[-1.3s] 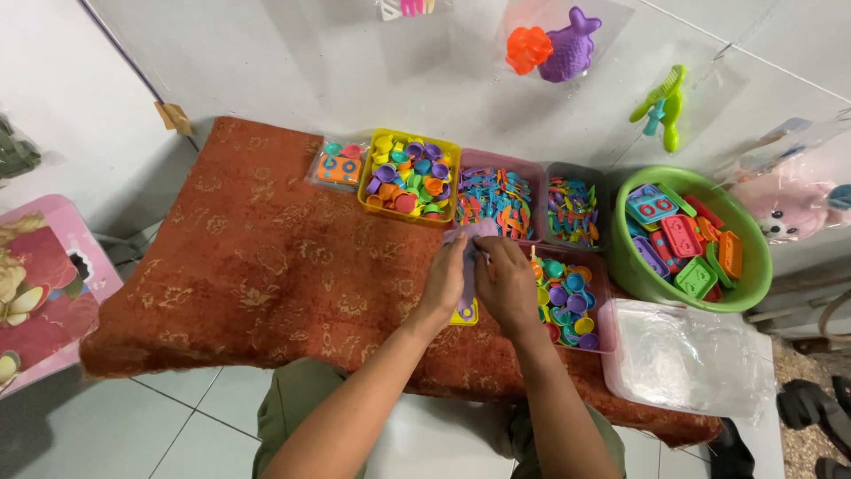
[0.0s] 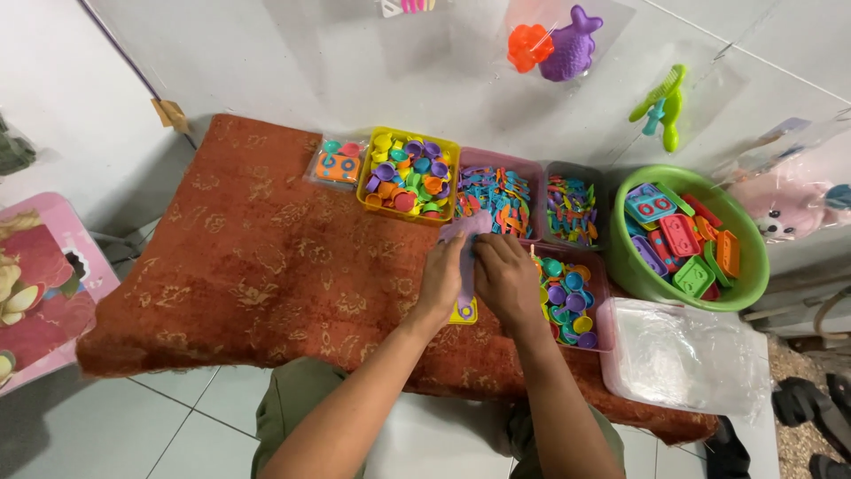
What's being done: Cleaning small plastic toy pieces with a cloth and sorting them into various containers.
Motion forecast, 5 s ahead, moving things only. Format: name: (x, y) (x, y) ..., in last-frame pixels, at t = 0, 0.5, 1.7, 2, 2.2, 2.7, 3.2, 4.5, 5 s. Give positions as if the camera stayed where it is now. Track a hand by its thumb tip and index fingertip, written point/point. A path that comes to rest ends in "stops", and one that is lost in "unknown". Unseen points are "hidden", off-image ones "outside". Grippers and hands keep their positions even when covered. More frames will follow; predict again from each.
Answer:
left hand: (466, 231)/(483, 243) (466, 235)/(475, 247) (461, 232)/(475, 240) (464, 231)/(469, 238) (463, 229)/(464, 238) (463, 224)/(471, 226) (460, 230)/(469, 236) (457, 235)/(469, 238) (459, 231)/(478, 236)
right hand: (478, 248)/(472, 249) (469, 258)/(460, 258) (474, 253)/(468, 254) (480, 254)/(473, 253) (482, 254)/(474, 255) (474, 255)/(468, 259) (474, 256)/(467, 258) (467, 265)/(460, 268) (473, 257)/(470, 256)

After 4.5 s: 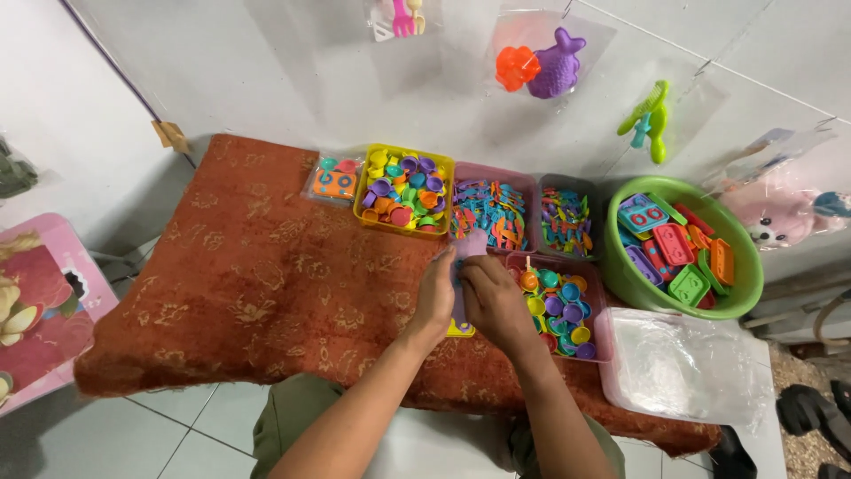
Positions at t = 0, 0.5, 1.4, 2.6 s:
purple cleaning cloth: (465, 259) (465, 263) (463, 246) (452, 237)
left hand: (452, 247)/(464, 249) (454, 242)/(473, 247) (457, 243)/(469, 241) (403, 222)/(437, 209)
right hand: (463, 276)/(456, 279) (468, 267)/(465, 267) (478, 264)/(476, 260) (564, 227)/(570, 228)

